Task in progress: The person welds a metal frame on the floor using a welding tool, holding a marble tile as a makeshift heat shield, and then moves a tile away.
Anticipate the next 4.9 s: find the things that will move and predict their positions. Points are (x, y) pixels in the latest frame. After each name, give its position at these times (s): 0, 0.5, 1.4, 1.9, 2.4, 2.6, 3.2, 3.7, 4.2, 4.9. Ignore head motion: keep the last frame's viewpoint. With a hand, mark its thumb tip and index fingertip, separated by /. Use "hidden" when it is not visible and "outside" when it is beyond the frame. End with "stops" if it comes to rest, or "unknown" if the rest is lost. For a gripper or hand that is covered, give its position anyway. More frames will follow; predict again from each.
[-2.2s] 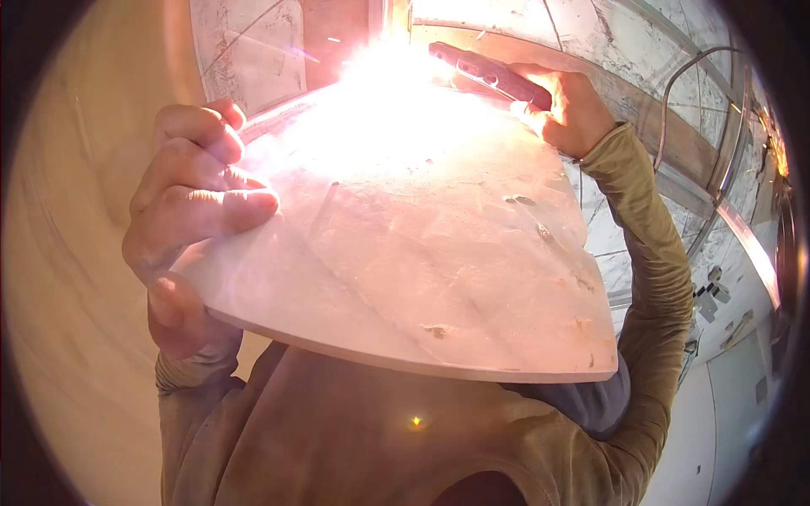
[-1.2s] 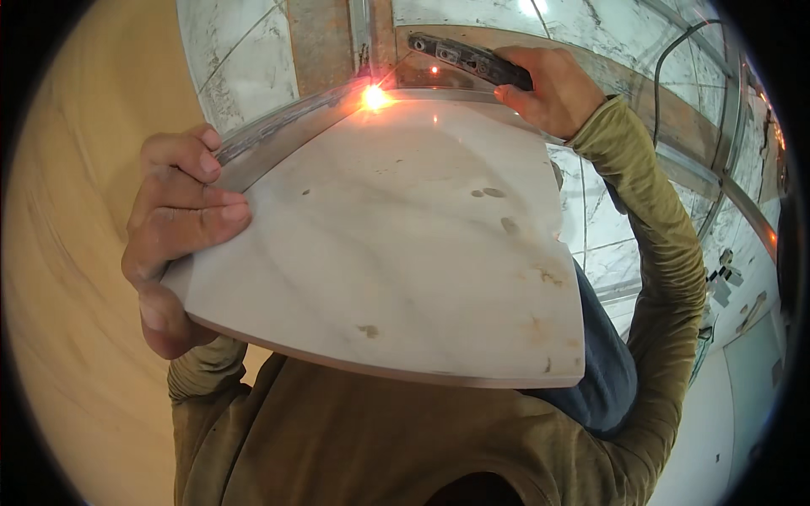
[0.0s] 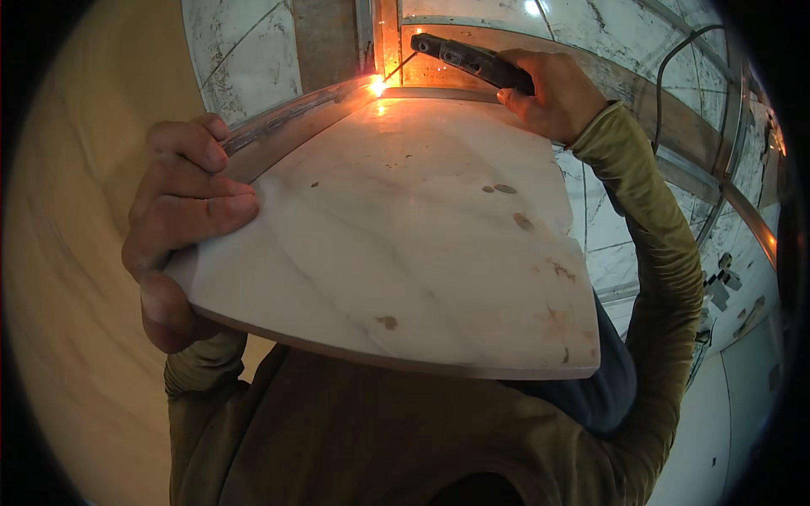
marble-look tile with terracotta back: (405, 234) (406, 244) (409, 236) (403, 227) (373, 218) (362, 208) (364, 201) (365, 203) (328, 170) (333, 147)
black welding electrode holder with cable: (494, 70) (494, 71) (496, 75) (521, 49) (511, 61) (502, 75) (498, 76) (497, 76) (498, 24) (487, 52)
left hand: (143, 295)/(240, 215) (146, 292)/(243, 215) (156, 289)/(242, 216) (156, 298)/(235, 208) (185, 295)/(255, 222) (174, 289)/(252, 232) (179, 313)/(266, 219) (161, 311)/(248, 224) (219, 355)/(247, 237) (186, 330)/(250, 245)
right hand: (506, 93)/(501, 66) (534, 97)/(528, 72) (511, 86)/(502, 61) (529, 77)/(539, 58) (521, 85)/(520, 59) (514, 100)/(511, 71) (510, 98)/(505, 70) (518, 100)/(509, 64) (516, 57)/(510, 24) (504, 76)/(495, 44)

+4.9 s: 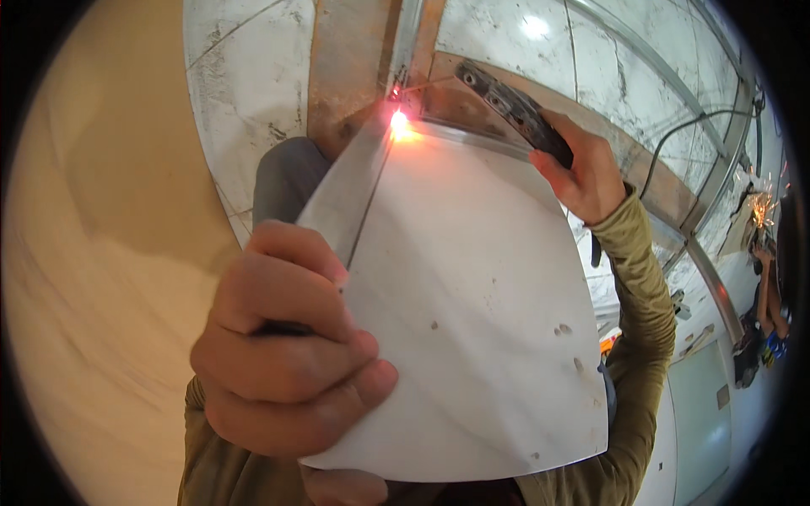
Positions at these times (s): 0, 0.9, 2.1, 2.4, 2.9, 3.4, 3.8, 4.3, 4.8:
marble-look tile with terracotta back: (471, 310) (482, 330) (490, 329) (492, 332) (489, 334) (489, 326) (490, 342) (481, 380) (478, 283)
black welding electrode holder with cable: (532, 124) (539, 121) (532, 128) (522, 130) (520, 134) (522, 135) (525, 129) (714, 242) (658, 367)
left hand: (373, 485)/(380, 387) (343, 501)/(368, 385) (356, 486)/(375, 373) (361, 495)/(378, 373) (333, 501)/(379, 382) (341, 491)/(366, 352) (350, 471)/(367, 358) (331, 404)/(355, 331) (418, 236)/(432, 156)
right hand: (542, 155)/(540, 116) (544, 152)/(541, 117) (536, 159)/(536, 123) (531, 159)/(534, 121) (532, 155)/(531, 123) (530, 160)/(528, 123) (536, 158)/(541, 124) (670, 266)/(674, 232) (623, 348)/(641, 321)

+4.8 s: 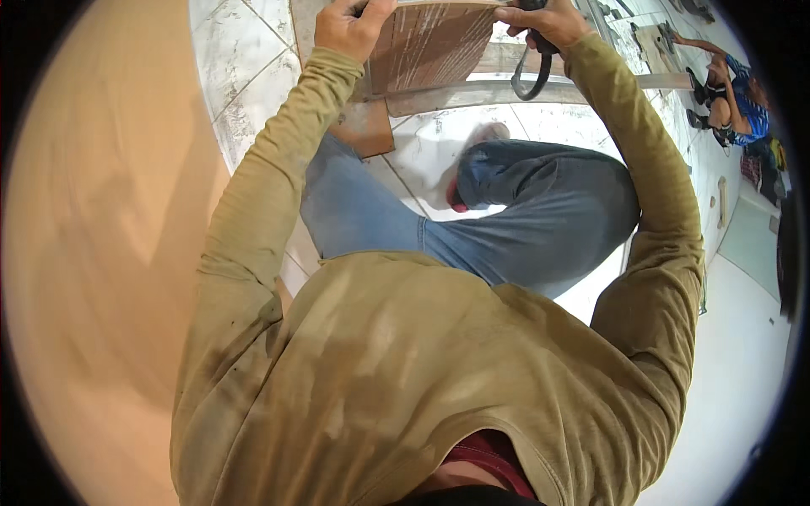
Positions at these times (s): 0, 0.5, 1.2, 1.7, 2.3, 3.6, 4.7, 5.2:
marble-look tile with terracotta back: (428, 46) (421, 55) (427, 53) (426, 48) (428, 42) (314, 9) stops
black welding electrode holder with cable: (538, 15) (534, 26) (529, 42) (526, 9) outside (569, 2) stops
left hand: (381, 3)/(380, 9) outside (390, 20)/(378, 10) outside (434, 10)/outside outside stops
right hand: (498, 12)/(510, 16) (487, 11)/(502, 12) (492, 12)/(503, 9) (497, 15)/(510, 11) (515, 7)/(525, 4) outside/(557, 4) (563, 7)/(560, 11) (556, 5)/(553, 9)

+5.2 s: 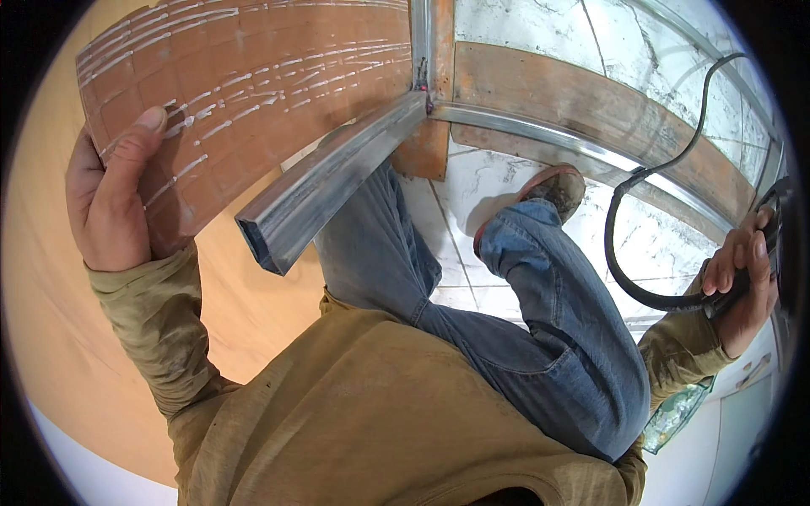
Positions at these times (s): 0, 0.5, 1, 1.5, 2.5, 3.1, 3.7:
marble-look tile with terracotta back: (247, 91) (245, 86) (244, 81) (241, 101) outside (281, 68) (319, 48)
black welding electrode holder with cable: (768, 234) (768, 234) (762, 213) (746, 142) hidden hidden hidden
left hand: (147, 116)/(143, 93) (152, 113)/(151, 86) (154, 107)/(153, 78) (157, 98)/(168, 69) (293, 102)/(331, 39) (253, 84)/outside (300, 16)/outside
right hand: (759, 231)/(753, 202) (757, 233)/(750, 204) (745, 213)/(734, 183) (693, 162)/(694, 90) unknown

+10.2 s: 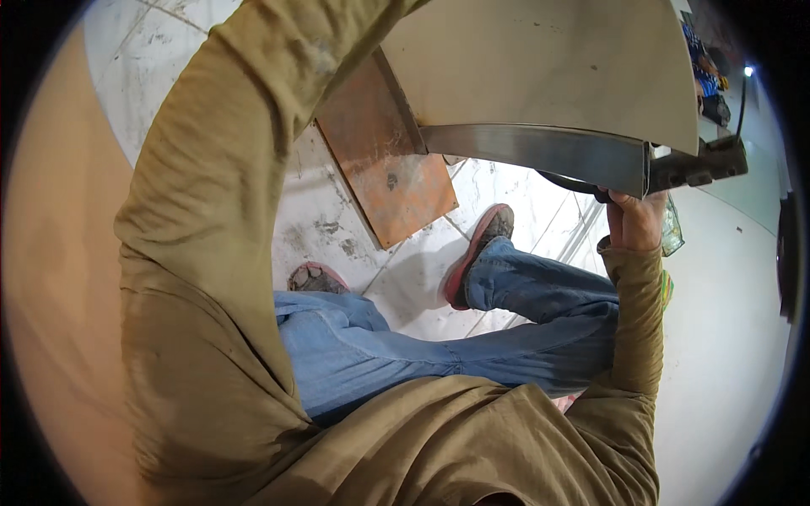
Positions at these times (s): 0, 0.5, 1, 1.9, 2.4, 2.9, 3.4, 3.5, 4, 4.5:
marble-look tile with terracotta back: (538, 70) (536, 73) (535, 76) (376, 42) (116, 116) (81, 208) (82, 229) (90, 219) (99, 228) (93, 222)
black welding electrode holder with cable: (683, 170) (680, 165) (680, 157) (663, 122) (659, 87) (675, 98) (658, 61) (651, 59) (653, 64) (615, 135)
right hand: (607, 189)/(623, 138) (605, 183)/(616, 137) (594, 188)/(616, 133) (646, 126)/(646, 137) (631, 102)/(623, 98) (649, 103)/(640, 99) (635, 63)/(632, 74) (626, 65)/(625, 76) (641, 65)/(634, 68) (609, 151)/(602, 154)

